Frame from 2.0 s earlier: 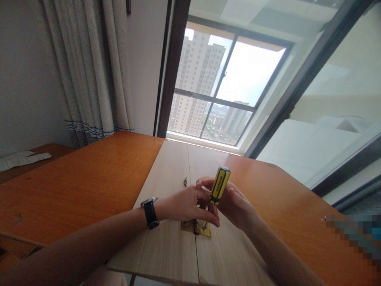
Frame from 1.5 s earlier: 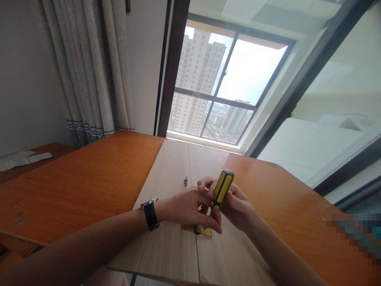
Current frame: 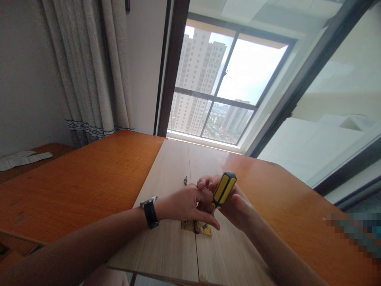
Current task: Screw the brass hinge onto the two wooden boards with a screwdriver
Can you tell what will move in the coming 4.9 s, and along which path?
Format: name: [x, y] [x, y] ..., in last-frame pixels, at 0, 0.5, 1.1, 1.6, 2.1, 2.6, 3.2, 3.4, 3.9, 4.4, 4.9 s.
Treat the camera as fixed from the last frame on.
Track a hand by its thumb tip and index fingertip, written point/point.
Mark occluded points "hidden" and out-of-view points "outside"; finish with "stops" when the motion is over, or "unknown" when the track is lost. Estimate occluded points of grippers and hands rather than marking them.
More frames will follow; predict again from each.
yellow and black screwdriver: [221, 196] [223, 193] [223, 196] [217, 191] [213, 194] [214, 191] [220, 193] [219, 190] [215, 189] [221, 188] [213, 189]
left hand: [226, 238]/[212, 222] [221, 219]/[221, 227] [220, 221]/[211, 222] [215, 217]/[213, 224] [213, 219]/[205, 221] [211, 216]/[205, 223] [218, 229]/[203, 223] [216, 231]/[203, 222] [217, 221]/[216, 223] [221, 218]/[204, 221] [217, 217]/[209, 221]
right hand: [236, 196]/[213, 190] [231, 193]/[215, 192] [247, 210]/[219, 191] [237, 191]/[208, 193] [231, 193]/[210, 194] [225, 205]/[209, 191] [227, 206]/[206, 200] [229, 208]/[204, 188] [218, 202]/[204, 188] [224, 202]/[208, 190] [220, 197]/[202, 177]

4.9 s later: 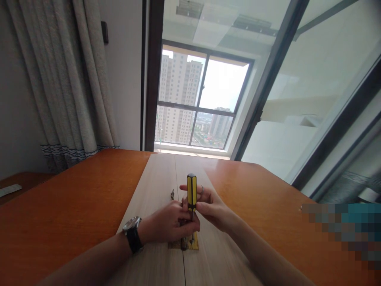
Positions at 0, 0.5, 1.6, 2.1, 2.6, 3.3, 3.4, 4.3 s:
left hand: [200, 228]/[195, 234] [203, 234]/[184, 235] [202, 233]/[197, 236] [202, 234]/[187, 236] [203, 236]/[189, 237] [203, 260]/[185, 242] [203, 257]/[185, 242] [202, 252]/[183, 239]
right hand: [198, 209]/[182, 190] [200, 213]/[186, 202] [200, 200]/[184, 187] [196, 204]/[187, 190] [195, 207]/[186, 192] [198, 199]/[184, 193] [196, 199]/[183, 194] [198, 200]/[184, 183]

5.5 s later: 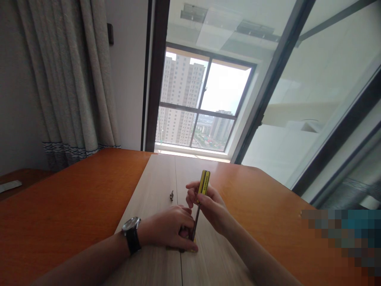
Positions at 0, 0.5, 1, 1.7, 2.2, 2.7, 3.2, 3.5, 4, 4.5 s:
yellow and black screwdriver: [201, 197] [203, 196] [209, 194] [206, 199] [208, 202] [212, 199] [213, 199] [214, 200] [210, 202] [201, 198]
left hand: [200, 257]/[182, 241] [201, 255]/[186, 243] [199, 255]/[188, 243] [199, 256]/[188, 244] [199, 255]/[190, 244] [199, 255]/[183, 240] [199, 255]/[183, 239] [198, 254]/[184, 240] [200, 254]/[187, 242] [201, 255]/[187, 243]
right hand: [198, 196]/[189, 188] [200, 187]/[188, 184] [209, 183]/[199, 190] [206, 191]/[197, 199] [204, 198]/[200, 210] [209, 197]/[203, 205] [209, 197]/[203, 206] [209, 200]/[203, 209] [203, 207]/[196, 204] [195, 200]/[192, 187]

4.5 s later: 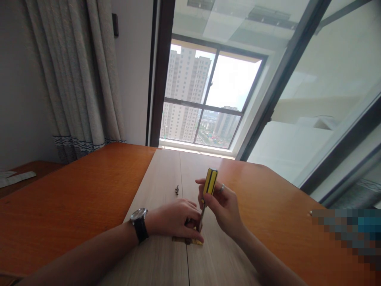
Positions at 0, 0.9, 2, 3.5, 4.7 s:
left hand: [206, 247]/[193, 235] [206, 244]/[191, 232] [208, 249]/[193, 234] [206, 245]/[192, 231] [204, 238]/[196, 234]
right hand: [201, 194]/[198, 182] [209, 185]/[204, 175] [209, 187]/[211, 164] [205, 189]/[202, 173] [213, 185]/[209, 167]

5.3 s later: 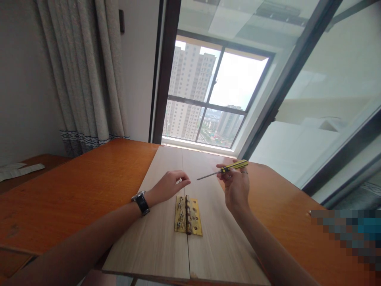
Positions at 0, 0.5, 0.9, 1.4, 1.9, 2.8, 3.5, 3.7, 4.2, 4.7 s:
yellow and black screwdriver: [226, 168] [213, 174] [208, 177] [206, 180] [205, 183] [188, 175] [180, 180] [172, 187] [183, 181] [175, 192]
left hand: [191, 182]/[189, 186] [175, 177]/[177, 179] [176, 181]/[180, 185] stops
right hand: [228, 169]/[234, 164] [214, 171]/[217, 166] [209, 174]/[212, 168] [204, 182]/[209, 173] [203, 186]/[207, 174] [187, 178]/[187, 161] [185, 153]/[183, 161] [179, 160]/[175, 171] [187, 156]/[184, 162] [174, 164]/[176, 175]

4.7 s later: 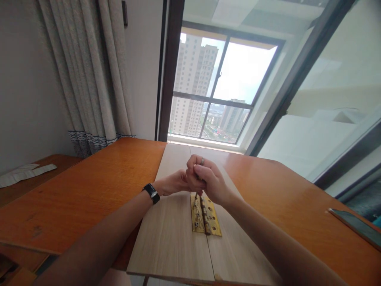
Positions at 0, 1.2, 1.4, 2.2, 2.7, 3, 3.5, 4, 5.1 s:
yellow and black screwdriver: [197, 195] [199, 177] [196, 175] [199, 175] [199, 177] [198, 176] [202, 175] [197, 176] [201, 176]
right hand: [194, 165]/[196, 176] [199, 191]/[200, 183] [195, 196]/[198, 185] [195, 191]/[195, 197] [195, 191]/[193, 199] [193, 196]/[195, 194] [195, 192]/[201, 199] [195, 193]/[196, 196] [196, 194]/[196, 198]

